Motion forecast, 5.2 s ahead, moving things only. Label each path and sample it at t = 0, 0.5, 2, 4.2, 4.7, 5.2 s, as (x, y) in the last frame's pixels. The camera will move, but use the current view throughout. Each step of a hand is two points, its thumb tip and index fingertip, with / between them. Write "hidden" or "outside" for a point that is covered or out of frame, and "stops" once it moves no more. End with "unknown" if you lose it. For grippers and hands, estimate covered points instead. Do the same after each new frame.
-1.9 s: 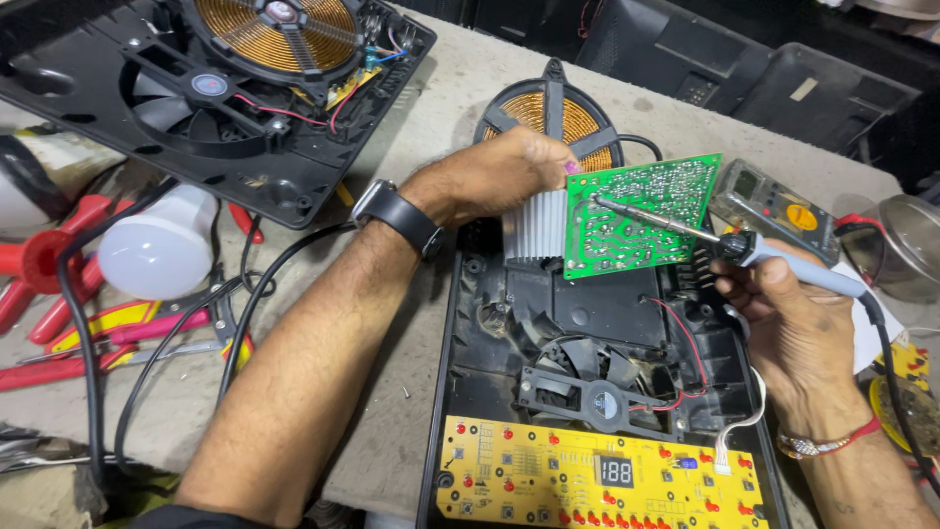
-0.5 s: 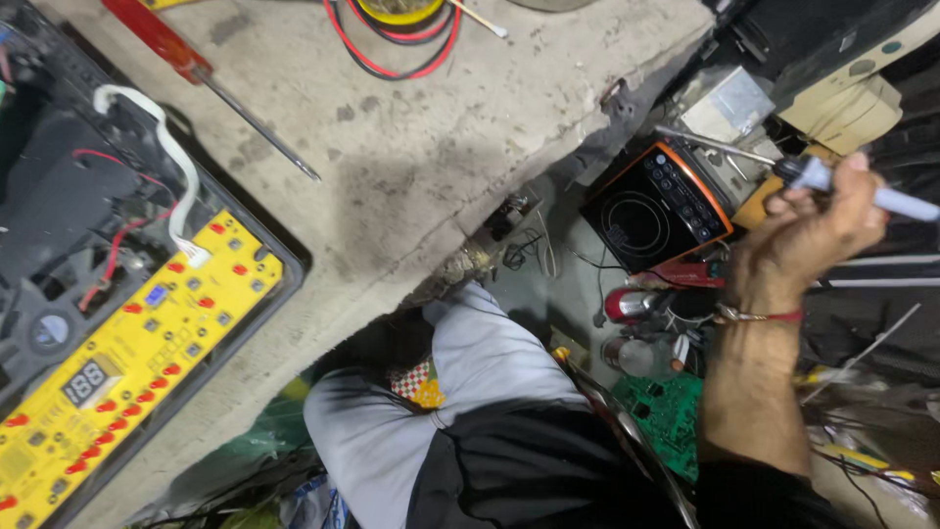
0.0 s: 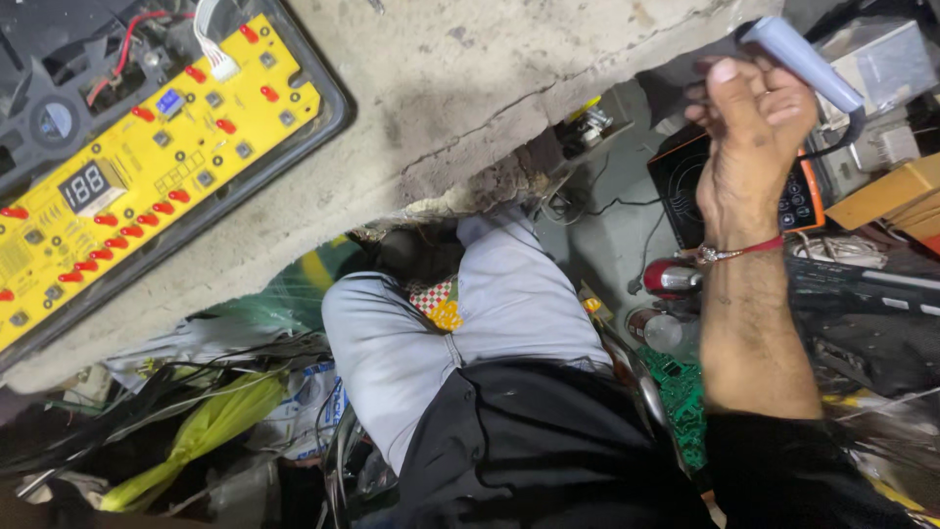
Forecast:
right hand: (724, 67)/(739, 44) (595, 201)/(598, 201) (618, 100)/(621, 97) (482, 222)/(488, 208) (621, 135)/(606, 103) outside

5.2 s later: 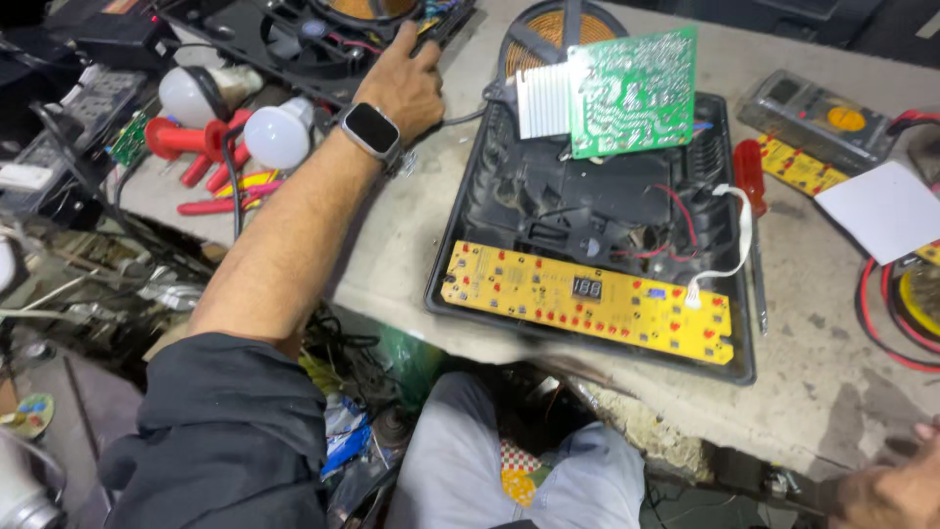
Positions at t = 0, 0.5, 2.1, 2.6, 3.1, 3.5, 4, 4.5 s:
soldering iron with blue-grey handle: hidden hidden outside outside outside (896, 135) (670, 17) (650, 29)
yellow toothbrush: hidden (446, 77) outside outside outside outside (521, 34) (527, 55)
left hand: (444, 99)/(435, 92) (446, 54)/(441, 47) (450, 13)/outside unknown
right hand: outside outside outside outside outside outside (812, 103)/(810, 119) (787, 102)/(788, 119)

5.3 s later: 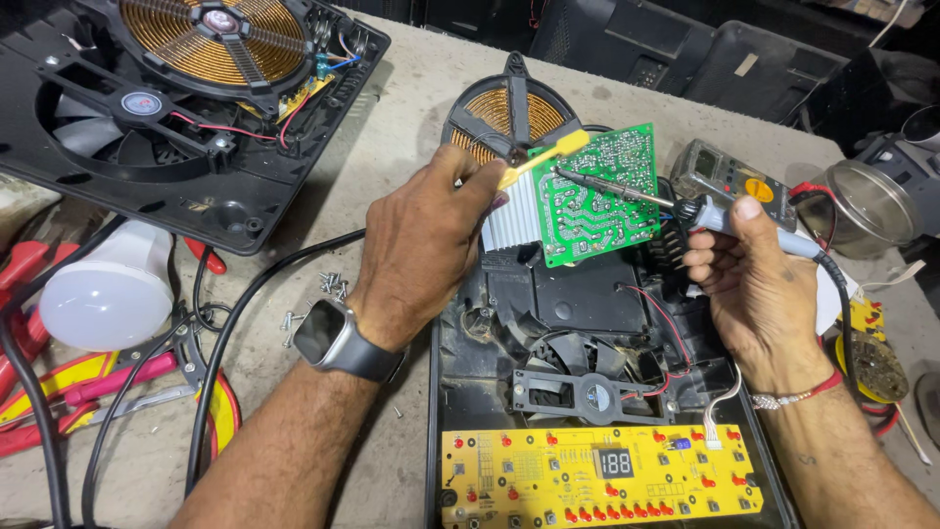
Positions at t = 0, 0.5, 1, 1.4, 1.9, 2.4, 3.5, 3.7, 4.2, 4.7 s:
soldering iron with blue-grey handle: (712, 216) (702, 219) (726, 218) (708, 214) (692, 206) (692, 206) (696, 207) (696, 205) (717, 202) (702, 209)
yellow toothbrush: (520, 169) (521, 182) (475, 164) (501, 161) (507, 158) (515, 162) (499, 166) (517, 160) (505, 174) (482, 169)
left hand: (500, 199)/(503, 163) (476, 205)/(502, 175) (425, 201)/(455, 160) (467, 185)/(485, 151) (482, 184)/(492, 151) (478, 189)/(505, 153) (467, 208)/(489, 155) (481, 217)/(512, 156) (457, 241)/(484, 191) (442, 211)/(471, 161)
right hand: (748, 205)/(717, 219) (740, 211)/(723, 225) (773, 209)/(740, 221) (755, 209)/(722, 215) (739, 210)/(705, 209) (740, 209)/(703, 208) (749, 207)/(708, 210) (748, 204)/(704, 209) (780, 202)/(727, 213) (756, 203)/(715, 211)

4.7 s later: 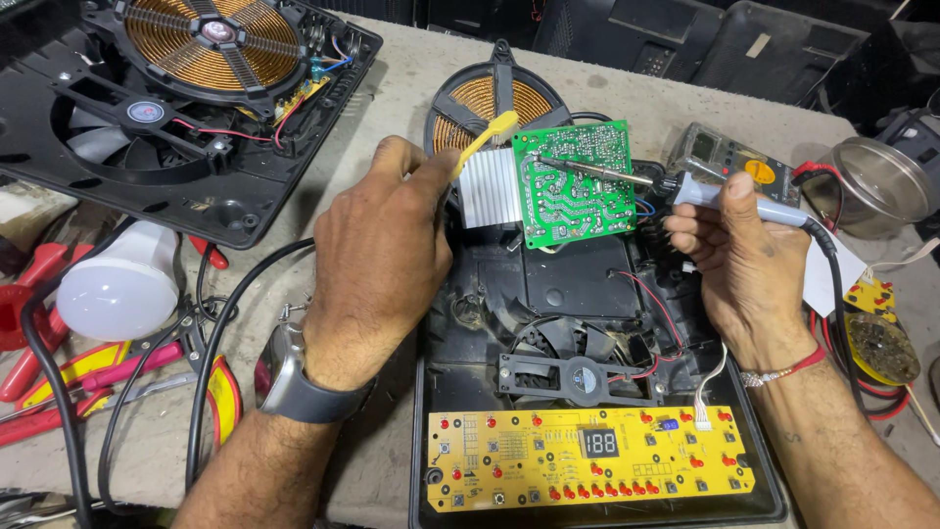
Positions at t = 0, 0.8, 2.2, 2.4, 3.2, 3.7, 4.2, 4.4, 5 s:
yellow toothbrush: (463, 159) (509, 156) (488, 206) (475, 171) (475, 153) (445, 119) (457, 126) (461, 132) (478, 141)
left hand: (426, 202)/(452, 152) (461, 209)/(500, 155) (460, 275)/(469, 219) (440, 232)/(463, 182) (477, 206)/(453, 163) (463, 181)/(445, 141) (470, 183)/(457, 149) (471, 185)/(462, 154) (474, 187)/(469, 156)
right hand: (745, 182)/(708, 193) (724, 178)/(698, 196) (760, 174)/(718, 198) (739, 177)/(706, 194) (752, 170)/(709, 187) (724, 190)/(718, 196) (725, 189)/(714, 195) (720, 191)/(718, 201) (734, 170)/(706, 189)

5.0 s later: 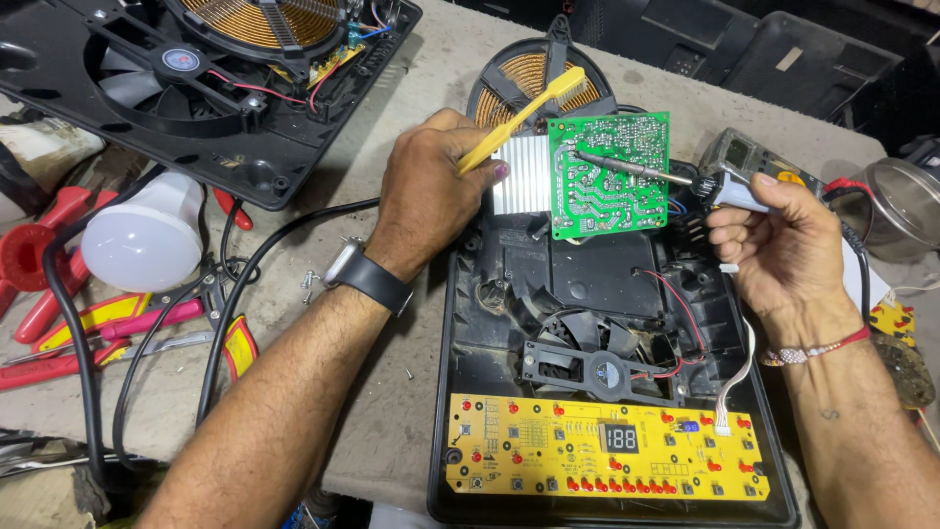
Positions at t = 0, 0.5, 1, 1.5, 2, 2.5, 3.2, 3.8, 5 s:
soldering iron with blue-grey handle: (730, 191) (724, 187) (722, 177) (725, 181) (721, 192) (726, 193) (701, 230) (675, 224) (670, 207)
yellow toothbrush: (514, 123) (520, 103) (530, 101) (527, 97) (523, 100) (520, 101) (524, 116) (554, 117) (557, 161)
left hand: (504, 170)/(503, 138) (531, 174)/(490, 133) (532, 178)/(492, 140) (531, 175)/(491, 141) (530, 174)/(490, 134) (531, 175)/(491, 131) (500, 137)/(495, 126) (522, 167)/(548, 104) (539, 208)/(544, 159)
right hand: (767, 178)/(736, 195) (760, 172)/(727, 190) (748, 150)/(716, 177) (761, 163)/(729, 189) (761, 184)/(732, 194) (762, 184)/(736, 197) (702, 255)/(720, 230) (680, 254)/(689, 225) (674, 236)/(681, 200)

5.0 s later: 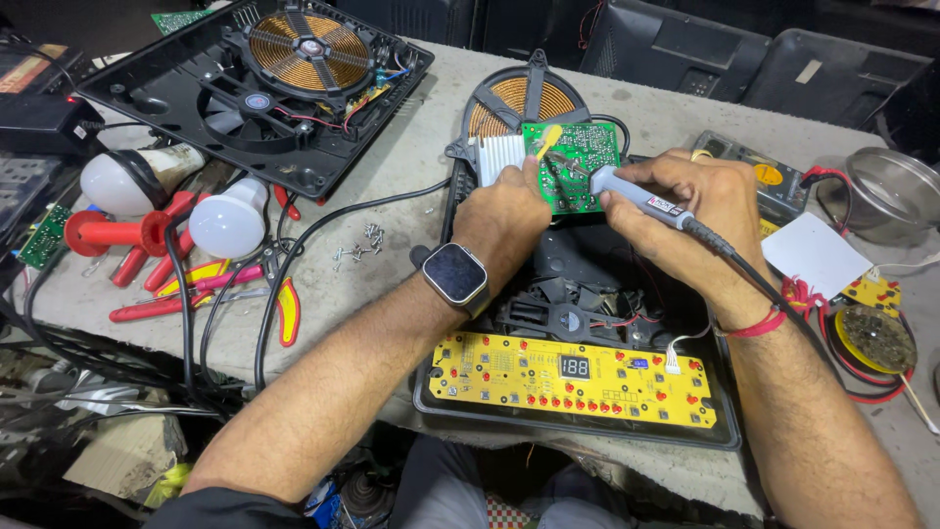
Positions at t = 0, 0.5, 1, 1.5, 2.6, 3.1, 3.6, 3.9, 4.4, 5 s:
soldering iron with blue-grey handle: (608, 181) (695, 162) (637, 190) (613, 193) (610, 178) (682, 150) (633, 175) (625, 181) (638, 177) (638, 176)
yellow toothbrush: (535, 160) (519, 178) (502, 139) (512, 146) (529, 164) (502, 155) (491, 96) (501, 115) (500, 126) (505, 127)
left hand: (522, 199)/(524, 159) (502, 225)/(505, 211) (479, 200)/(490, 145) (491, 197)/(497, 149) (511, 204)/(517, 163) (480, 186)/(493, 173) (486, 119)/(484, 107) (485, 139)/(485, 125) (486, 145)/(485, 128) (489, 149)/(489, 131)
right hand: (612, 203)/(619, 175) (698, 172)/(711, 161) (637, 202)/(650, 182) (618, 213)/(623, 187) (615, 199)/(620, 174) (688, 159)/(696, 149) (635, 187)/(646, 169) (632, 198)/(641, 179) (645, 196)/(656, 173) (641, 193)/(650, 169)

